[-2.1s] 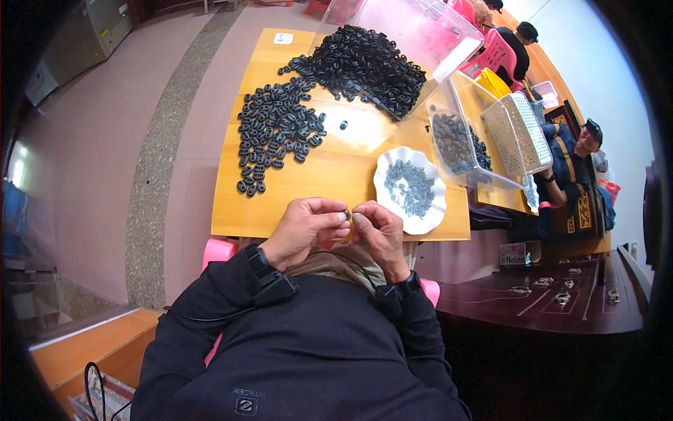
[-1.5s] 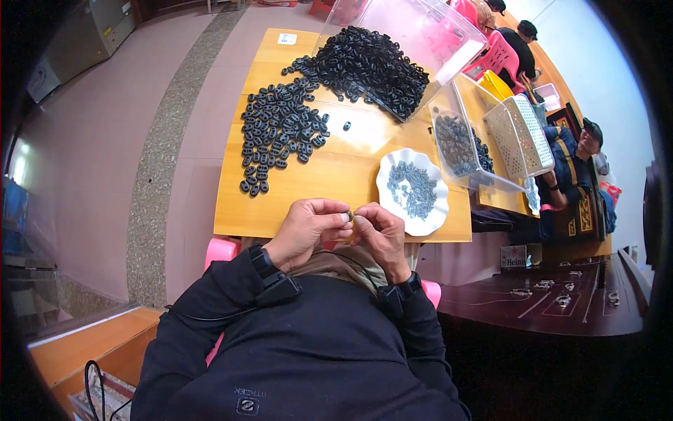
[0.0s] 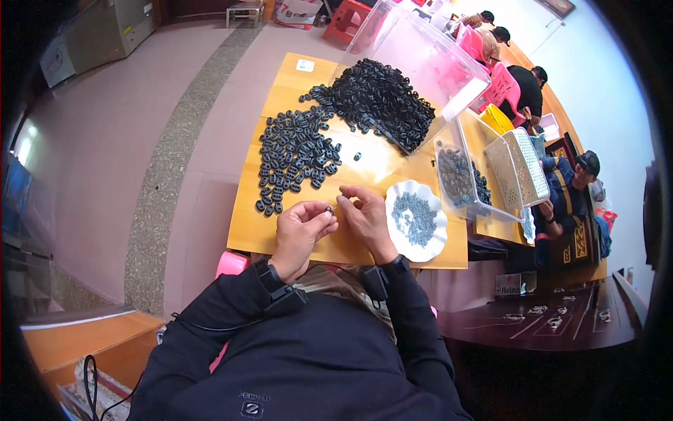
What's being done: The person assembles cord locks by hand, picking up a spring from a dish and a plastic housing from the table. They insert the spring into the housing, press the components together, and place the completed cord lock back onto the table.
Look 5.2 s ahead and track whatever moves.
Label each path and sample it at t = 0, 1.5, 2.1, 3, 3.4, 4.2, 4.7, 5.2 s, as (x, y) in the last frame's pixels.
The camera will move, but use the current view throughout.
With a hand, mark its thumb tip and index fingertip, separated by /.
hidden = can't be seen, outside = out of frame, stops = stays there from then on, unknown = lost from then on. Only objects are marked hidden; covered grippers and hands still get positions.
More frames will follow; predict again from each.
black oval cord lock housing: hidden (344, 197) (337, 213) (345, 217) stops
small black cord lock plunger: (329, 210) (323, 209) (323, 205) (318, 202) (324, 208) (338, 219) stops
left hand: (327, 214)/(327, 207) (322, 212)/(321, 206) (326, 212)/(322, 202) (324, 210)/(318, 194) (336, 221)/(333, 204) (334, 220)/(335, 214) (336, 223)/(336, 219) (336, 222)/(338, 219)
right hand: (340, 197)/(341, 188) (350, 196)/(349, 191) (342, 216)/(338, 206) (346, 223)/(344, 209) (349, 227)/(345, 212) stops

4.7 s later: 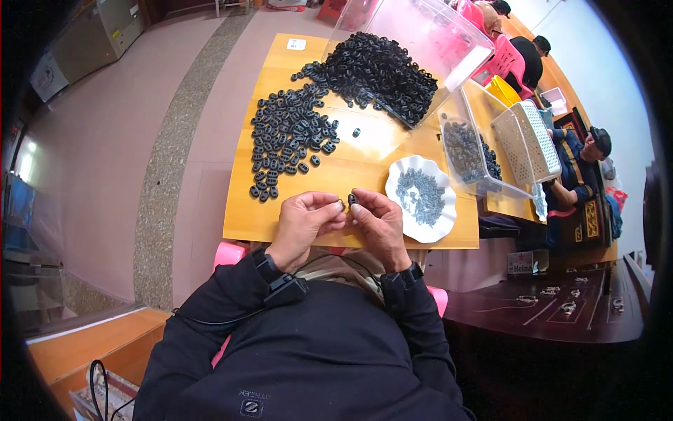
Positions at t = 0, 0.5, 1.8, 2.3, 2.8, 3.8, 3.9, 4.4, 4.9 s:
black oval cord lock housing: (352, 200) (351, 200) (352, 209) (471, 169) hidden hidden hidden hidden hidden
small black cord lock plunger: (341, 203) (341, 204) (350, 209) (471, 169) hidden hidden hidden hidden hidden
small black cord lock plunger: (329, 197) (329, 197) (329, 197) (329, 197) (329, 197) (348, 210) stops
left hand: (337, 205)/(337, 201) (336, 204)/(339, 201) (348, 212)/(349, 209) (333, 198)/(335, 199) (307, 180)/(308, 175) (341, 203)/(343, 204) stops
right hand: (355, 207)/(353, 191) (355, 207)/(352, 192) (357, 217)/(350, 203) (471, 178)/(477, 162) (352, 207)/(351, 196) (373, 204)/(374, 206) (396, 202)/(398, 199) (407, 202)/(408, 200) (408, 201)/(408, 199)

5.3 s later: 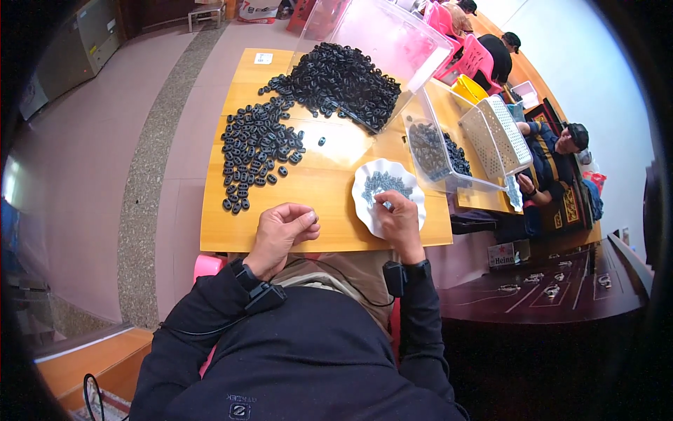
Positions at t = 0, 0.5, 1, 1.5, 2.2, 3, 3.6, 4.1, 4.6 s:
small black cord lock plunger: (316, 219) (331, 228) (328, 230) (326, 226) (323, 224) stops
small metal spring: (375, 199) (355, 213) (330, 225) (327, 224) (326, 223) stops
left hand: (311, 214)/(312, 213) (324, 228)/(329, 226) (319, 224)/(327, 228) (319, 221)/(327, 227) (315, 222)/(317, 218) (316, 221)/(318, 217) unknown
right hand: (379, 203)/(378, 199) (357, 215)/(359, 208) (331, 225)/(332, 215) (330, 224)/(328, 222) (332, 220)/(329, 219) (330, 220)/(328, 218) (331, 220)/(328, 219) (329, 222)/(327, 222) (326, 222)/(324, 224)

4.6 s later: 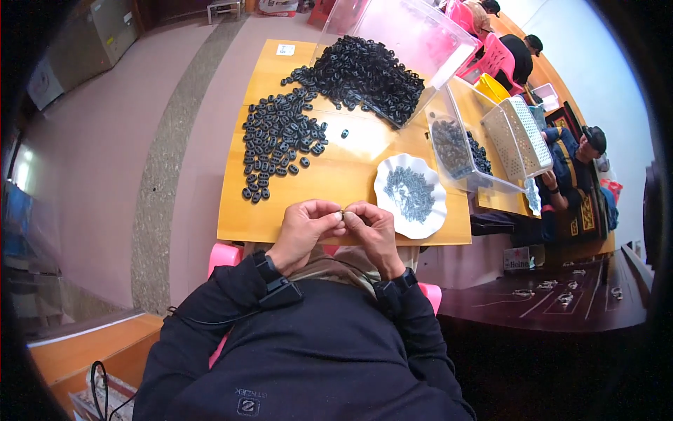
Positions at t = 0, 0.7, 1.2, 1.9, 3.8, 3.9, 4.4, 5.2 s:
black oval cord lock housing: (305, 162) (305, 162) (305, 162) (321, 196) (330, 200) stops
small black cord lock plunger: (342, 214) (341, 213) (314, 191) (313, 192) (322, 198) stops
small metal spring: (344, 212) (344, 211) (318, 189) (316, 193) (325, 199) stops
left hand: (338, 215)/(339, 210) (336, 212)/(339, 208) (308, 194)/(309, 188) (307, 193)/(307, 187) (316, 198)/(316, 193) stops
right hand: (347, 215)/(345, 217) (351, 212)/(347, 212) (318, 175)/(316, 163) (329, 199)/(323, 193) (330, 208)/(328, 194) (329, 208)/(328, 194) (332, 206)/(328, 193) (338, 206)/(335, 192)

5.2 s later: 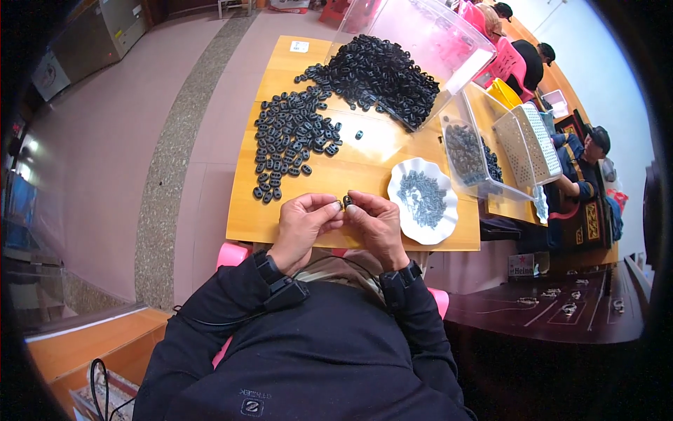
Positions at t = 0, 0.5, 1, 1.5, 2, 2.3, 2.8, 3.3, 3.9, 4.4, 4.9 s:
black oval cord lock housing: (347, 202) (348, 201) (346, 204) (347, 203) (348, 204) (349, 205) (346, 201) (512, 162) hidden hidden hidden
small black cord lock plunger: (338, 202) (341, 204) (342, 205) (345, 205) (347, 205) (347, 206) (345, 201) (512, 162) hidden hidden hidden
right hand: (351, 209)/(348, 194) (351, 209)/(348, 194) (350, 211)/(345, 199) (353, 209)/(346, 198) (357, 207)/(349, 198) (358, 208)/(350, 200) (354, 205)/(346, 198) (510, 163)/(512, 157) (336, 162)/(335, 150) (340, 160)/(342, 153) (342, 154)/(345, 152)

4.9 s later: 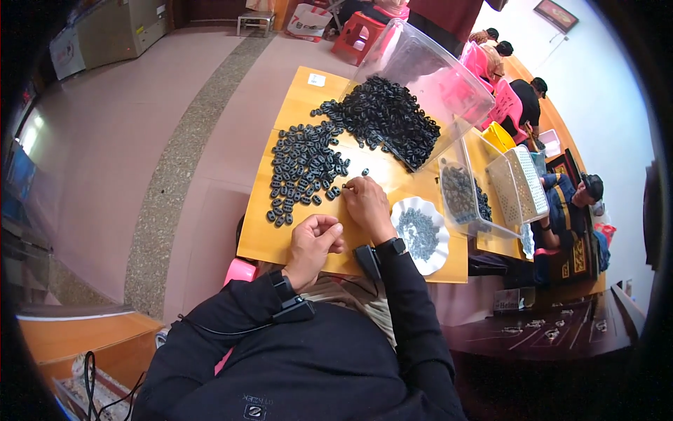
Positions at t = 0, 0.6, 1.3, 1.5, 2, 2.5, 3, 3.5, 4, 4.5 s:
small black cord lock plunger: (346, 187) (343, 197) (345, 232) hidden hidden hidden hidden hidden hidden (353, 241)
small metal spring: hidden hidden hidden hidden hidden hidden hidden hidden (409, 232) (356, 240)
right hand: (349, 189)/(351, 187) (347, 199)/(352, 197) (363, 236)/(363, 229) (407, 235)/(410, 228) (406, 235)/(406, 234) (407, 237)/(411, 237) (409, 239)/(410, 238) (415, 237)/(416, 237) (410, 235)/(409, 231) (362, 241)/(359, 237)

